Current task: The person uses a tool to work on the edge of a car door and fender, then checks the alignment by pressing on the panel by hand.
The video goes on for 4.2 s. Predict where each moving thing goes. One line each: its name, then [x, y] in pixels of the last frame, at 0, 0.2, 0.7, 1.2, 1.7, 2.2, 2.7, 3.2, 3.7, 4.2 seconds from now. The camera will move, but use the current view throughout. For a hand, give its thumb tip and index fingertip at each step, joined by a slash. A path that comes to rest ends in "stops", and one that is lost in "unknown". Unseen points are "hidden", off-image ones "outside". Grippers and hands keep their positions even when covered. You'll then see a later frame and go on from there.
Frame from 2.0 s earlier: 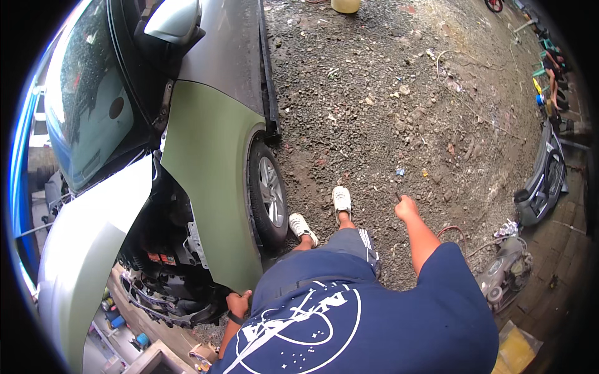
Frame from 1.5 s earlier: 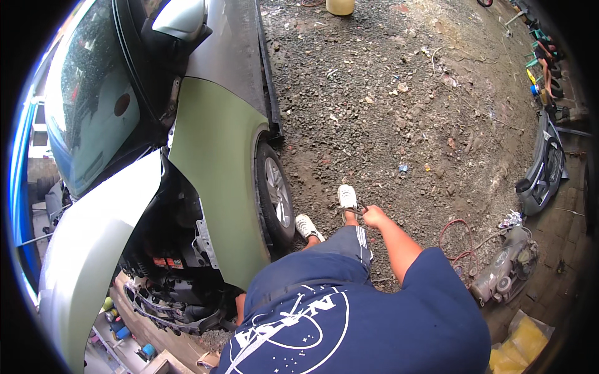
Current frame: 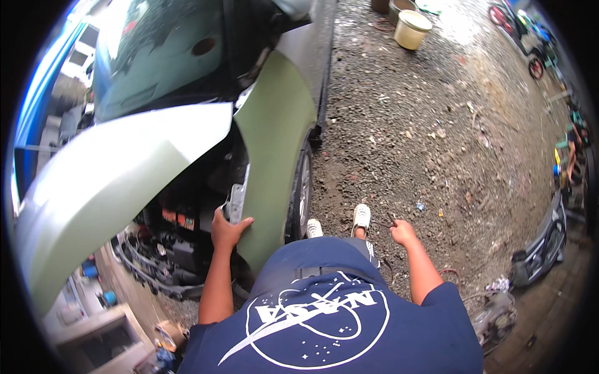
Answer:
metal T-handle socket wrench: [392, 223] [393, 225] [403, 232] [416, 228] [423, 217] [430, 207] [416, 211] [426, 214] hidden hidden
left hand: [251, 221]/[223, 208] [248, 221]/[221, 207] [245, 223]/[222, 210] [241, 226]/[217, 211] [245, 227]/[216, 212] [255, 220]/[223, 206] [257, 216]/[228, 203] [256, 216]/[228, 206] [260, 213]/[231, 202] [170, 135]/[162, 137]
right hand: [391, 228]/[392, 226] [391, 231]/[392, 229] [402, 236]/[401, 236] [415, 231]/[414, 231] [416, 231]/[416, 232] [428, 217]/[426, 215] [414, 221]/[413, 218] [423, 225]/[423, 223] [431, 213]/[430, 211] [425, 239]/[425, 238]

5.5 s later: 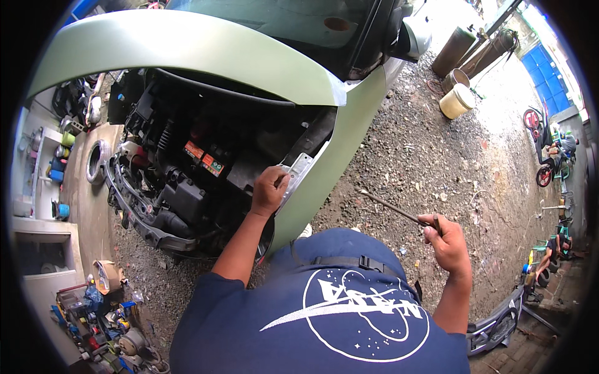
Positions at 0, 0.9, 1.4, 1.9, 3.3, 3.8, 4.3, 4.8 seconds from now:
metal T-handle socket wrench: [404, 213] [359, 207] [325, 193] [312, 183] [269, 186] [273, 193] [267, 169] [273, 176]
left hand: [287, 177]/[285, 174] [291, 177]/[291, 175] [292, 179]/[294, 172] [293, 178]/[292, 171] [303, 187]/[277, 165] [303, 187]/[289, 168] stops
right hand: [428, 230]/[422, 221] [393, 227]/[385, 215] [354, 206]/[350, 197] [338, 191]/[336, 184] [301, 172]/[290, 171] [295, 174]/[288, 175] [278, 171]/[263, 144] [301, 169]/[265, 146]

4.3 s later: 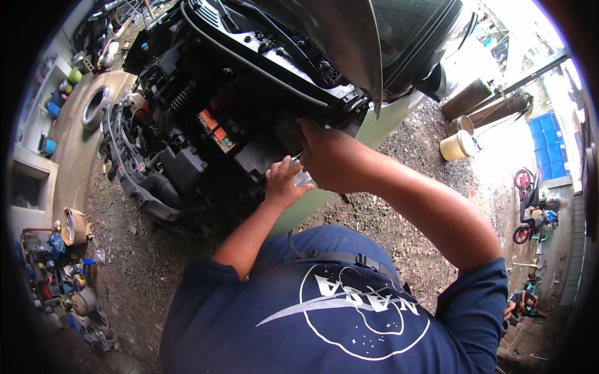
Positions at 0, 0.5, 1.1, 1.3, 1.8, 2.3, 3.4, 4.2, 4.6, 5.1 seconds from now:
metal T-handle socket wrench: [299, 156] [312, 163] [307, 155] [327, 167] [306, 155] [322, 168] [315, 163] [317, 163] [320, 150] [309, 151]
right hand: [312, 161]/[301, 131] [341, 164]/[314, 132] [327, 146]/[321, 125] [328, 153]/[313, 129] [328, 152]/[321, 128] [326, 158]/[328, 145] [335, 165]/[319, 137] [341, 163]/[315, 142] [325, 155]/[318, 126] [311, 159]/[305, 152]

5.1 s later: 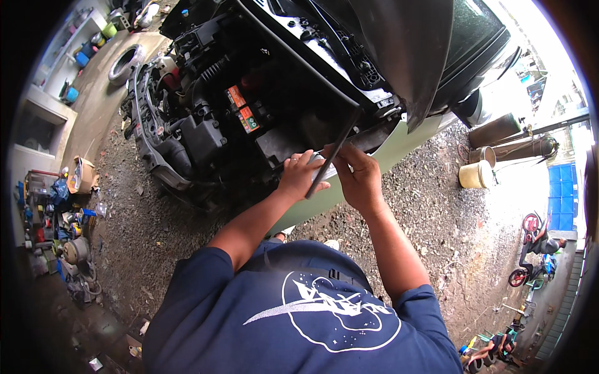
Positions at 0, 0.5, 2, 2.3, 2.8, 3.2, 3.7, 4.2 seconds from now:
metal T-handle socket wrench: [335, 150] [347, 143] [353, 157] [359, 149] [363, 152] [342, 144] [346, 145] [313, 159]
left hand: [325, 188]/[324, 162] [327, 186]/[326, 161] [328, 186]/[326, 162] [328, 186]/[327, 162] [327, 186]/[326, 163] [329, 187]/[325, 161] [339, 171]/[336, 162] [328, 183]/[330, 156]

